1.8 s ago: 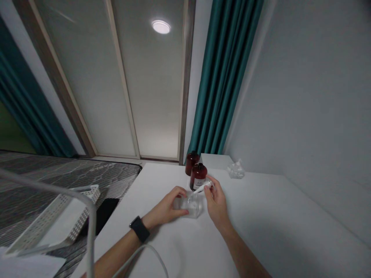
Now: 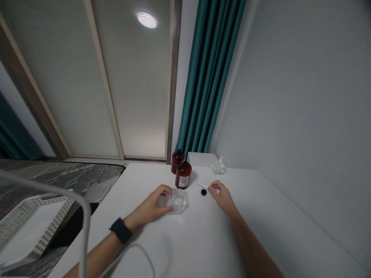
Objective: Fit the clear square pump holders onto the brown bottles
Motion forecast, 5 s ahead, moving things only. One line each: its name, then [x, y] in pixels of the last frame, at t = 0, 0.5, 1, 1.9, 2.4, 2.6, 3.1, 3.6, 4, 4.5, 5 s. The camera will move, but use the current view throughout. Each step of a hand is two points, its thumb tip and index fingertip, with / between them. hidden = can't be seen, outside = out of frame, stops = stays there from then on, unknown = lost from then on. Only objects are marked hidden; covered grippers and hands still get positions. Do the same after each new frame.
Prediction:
clear square container: [174, 202] [174, 201] [174, 201] [174, 201] [175, 201] [174, 202] [171, 200] stops
brown bottle with white label: [183, 175] [183, 175] [183, 175] [183, 175] [183, 175] [183, 175] [183, 175] [185, 182] [189, 195] stops
right hand: [209, 187]/[211, 188] [209, 189]/[210, 190] [213, 199]/[205, 187] [213, 196]/[206, 185] [201, 195]/[195, 187] [199, 191]/[194, 181] [179, 171]/[190, 158] [184, 179]/[189, 164] [188, 196]/[190, 177] [190, 199]/[190, 181] [183, 204]/[195, 176]

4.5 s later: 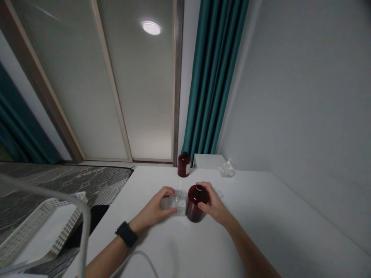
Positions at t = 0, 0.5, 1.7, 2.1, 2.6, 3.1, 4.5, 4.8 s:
left hand: [176, 209]/[174, 198] [177, 209]/[175, 198] [184, 214]/[179, 191] [178, 207]/[173, 184] [181, 213]/[176, 193] [180, 212]/[176, 188] [180, 219]/[176, 193] [178, 222]/[177, 193]
right hand: [197, 203]/[196, 185] [190, 209]/[202, 179] [194, 206]/[200, 182] [194, 209]/[198, 183] [194, 208]/[198, 185] [194, 205]/[199, 181] [193, 211]/[190, 189] [193, 209]/[192, 187]

